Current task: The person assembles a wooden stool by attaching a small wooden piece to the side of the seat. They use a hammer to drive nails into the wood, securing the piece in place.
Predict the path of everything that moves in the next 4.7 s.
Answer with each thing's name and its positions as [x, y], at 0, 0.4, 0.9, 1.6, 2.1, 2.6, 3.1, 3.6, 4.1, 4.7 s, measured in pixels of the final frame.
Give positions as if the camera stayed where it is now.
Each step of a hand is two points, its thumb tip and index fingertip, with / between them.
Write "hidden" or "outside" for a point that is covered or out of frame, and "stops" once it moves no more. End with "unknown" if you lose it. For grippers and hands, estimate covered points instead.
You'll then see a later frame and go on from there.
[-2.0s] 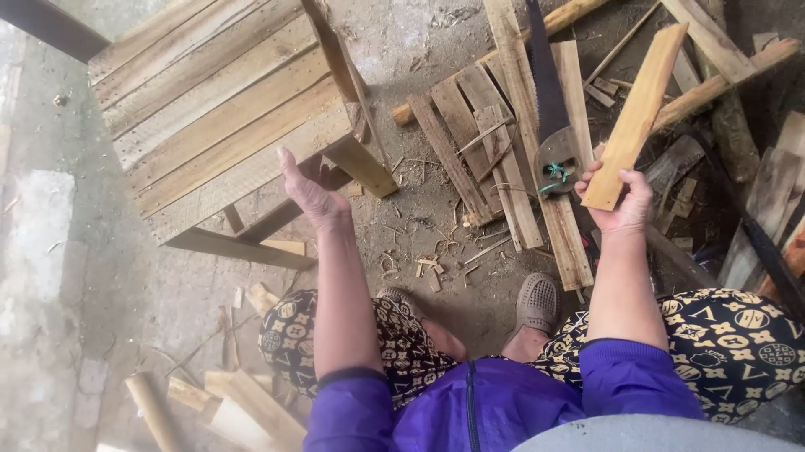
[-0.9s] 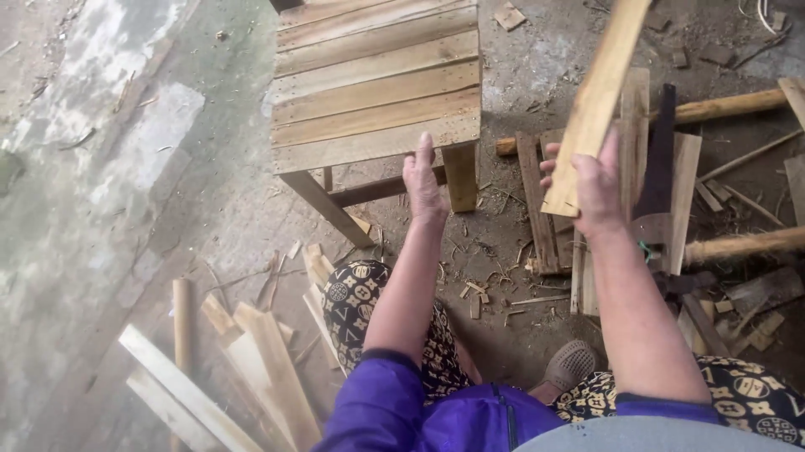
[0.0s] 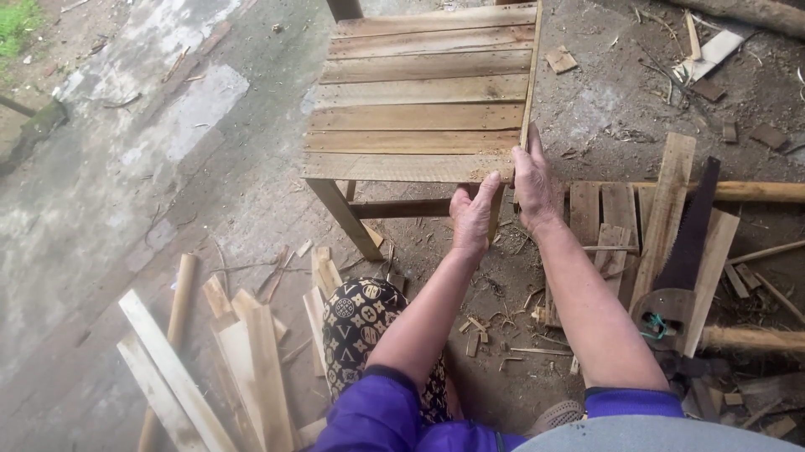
left hand: [501, 175]/[491, 189] [495, 182]/[482, 184] [485, 191]/[469, 189] [489, 184]/[478, 188] [487, 175]/[481, 187] stops
right hand: [513, 144]/[534, 115] [507, 144]/[528, 117] [503, 141]/[519, 115] [517, 139]/[529, 116] [515, 137]/[527, 109] [524, 131]/[532, 101] [518, 132]/[523, 104] stops

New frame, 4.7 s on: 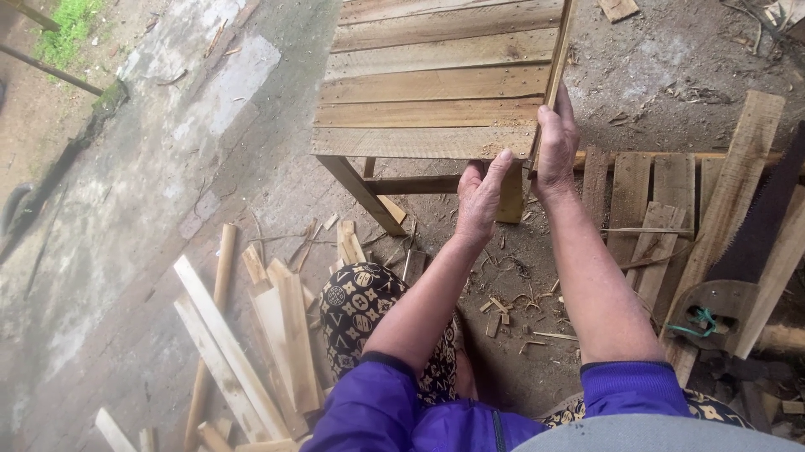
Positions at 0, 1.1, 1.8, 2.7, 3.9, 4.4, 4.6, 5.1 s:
right hand: [545, 112]/[558, 75] [550, 104]/[546, 77] [562, 100]/[563, 75] [561, 102]/[568, 75] [557, 101]/[564, 74] [557, 101]/[563, 74] [559, 98]/[561, 73] [554, 101]/[558, 75]

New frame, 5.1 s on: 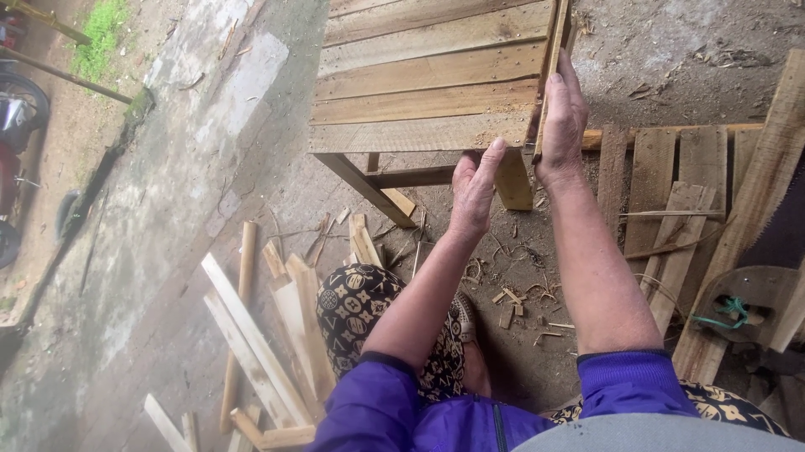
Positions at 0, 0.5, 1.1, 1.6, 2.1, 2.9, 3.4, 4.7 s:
short yellowish wooden slat: [555, 50] [555, 50] [557, 49] [549, 49] [547, 55] [523, 52] stops
left hand: [496, 146]/[492, 163] [496, 145]/[497, 158] [544, 151]/[495, 153] [542, 168]/[499, 166] [524, 165]/[465, 171] outside outside outside
right hand: [555, 82]/[559, 52] [556, 80]/[557, 50] [552, 77]/[561, 49] [542, 92]/[553, 63] [540, 100]/[549, 75] [516, 89]/[523, 68] [499, 95]/[516, 75] [506, 90]/[521, 71]

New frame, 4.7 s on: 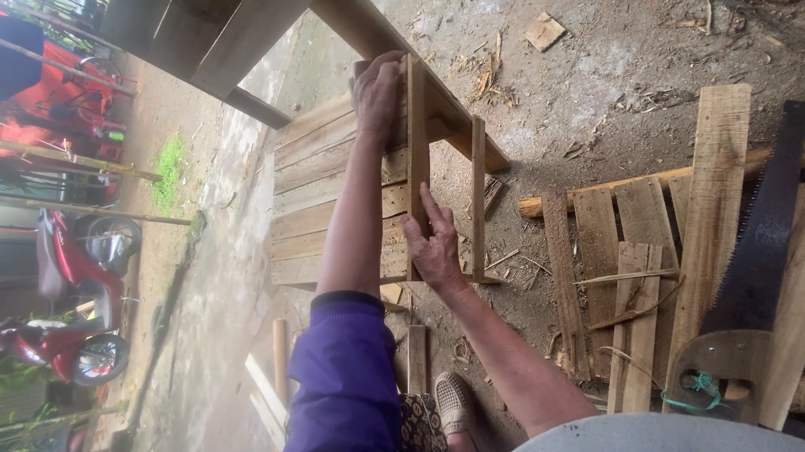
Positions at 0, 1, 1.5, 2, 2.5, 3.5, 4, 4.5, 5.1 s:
short yellowish wooden slat: [418, 163] [429, 165] [432, 167] [431, 162] [430, 162] [522, 212] [540, 407] [491, 384] [468, 377]
left hand: [394, 65]/[403, 53] [404, 57]/[414, 41] [396, 56]/[402, 35] [400, 53]/[404, 39] [410, 50]/[406, 40] [489, 85]/[488, 44] [572, 345]/[579, 360] [548, 356]/[545, 361] [537, 360]/[533, 350]
right hand: [403, 217]/[423, 184] [421, 221]/[434, 187] [423, 224]/[434, 189] [428, 218]/[439, 182] [426, 219]/[437, 185] [562, 301]/[510, 271] [713, 355]/[723, 331] outside outside

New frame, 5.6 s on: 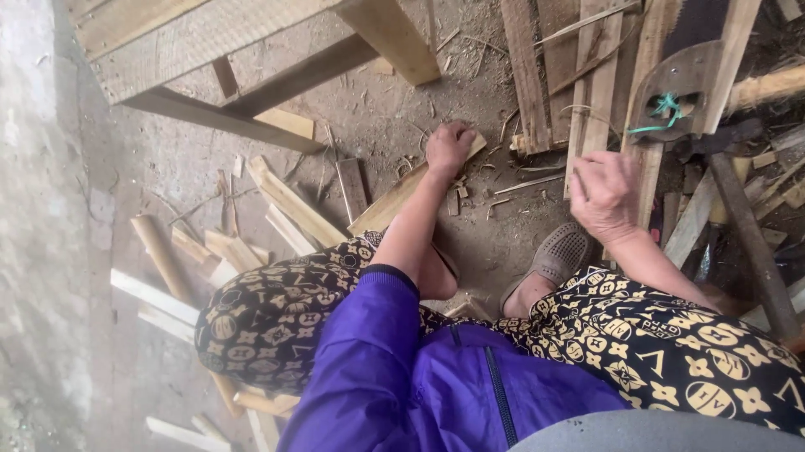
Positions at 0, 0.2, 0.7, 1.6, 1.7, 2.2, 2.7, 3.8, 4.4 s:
short yellowish wooden slat: [415, 187] [420, 185] [422, 176] [430, 167] [433, 166] [432, 173] [441, 183] [440, 190] [439, 191]
left hand: [474, 136]/[469, 134] [470, 133]/[466, 127] [455, 164]/[440, 137] [465, 170]/[463, 144] [467, 169]/[467, 144] [468, 164]/[465, 140] [455, 152]/[456, 155] [487, 163]/[476, 145] [488, 160]/[481, 139]
right hand: [574, 172]/[575, 164] [550, 191]/[543, 182] [511, 186]/[500, 175] [516, 176]/[506, 164] [512, 175]/[501, 167] [510, 158]/[506, 150] [511, 149]/[509, 143] [496, 141]/[495, 144] [497, 138]/[494, 141]

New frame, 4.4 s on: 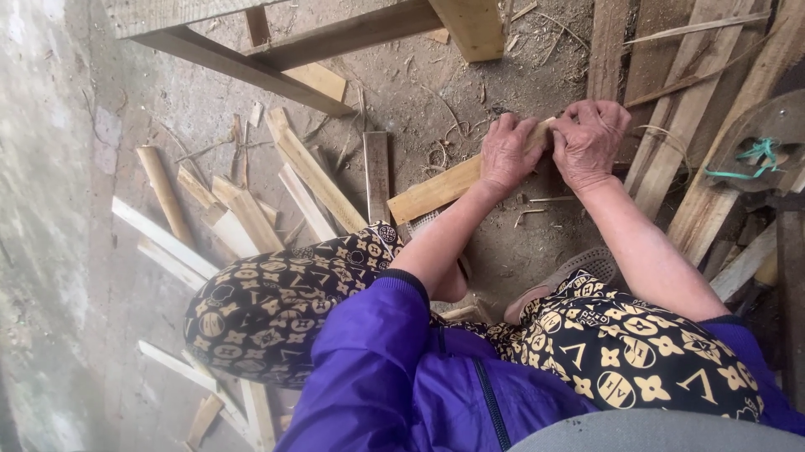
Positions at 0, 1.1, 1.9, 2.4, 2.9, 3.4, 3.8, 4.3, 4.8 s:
left hand: [539, 148]/[536, 123] [535, 157]/[532, 117] [552, 132]/[557, 126] [539, 99]/[540, 95] [534, 95]/[533, 91] [575, 120]/[575, 115] [520, 27]/[527, 15] [520, 17]/[520, 18] [526, 23]/[525, 12]
right hand: [557, 126]/[554, 129] [575, 130]/[574, 129] [561, 125]/[563, 131] [576, 128]/[582, 114] [579, 132]/[588, 102] [587, 111]/[586, 111] [596, 123]/[597, 124] stops

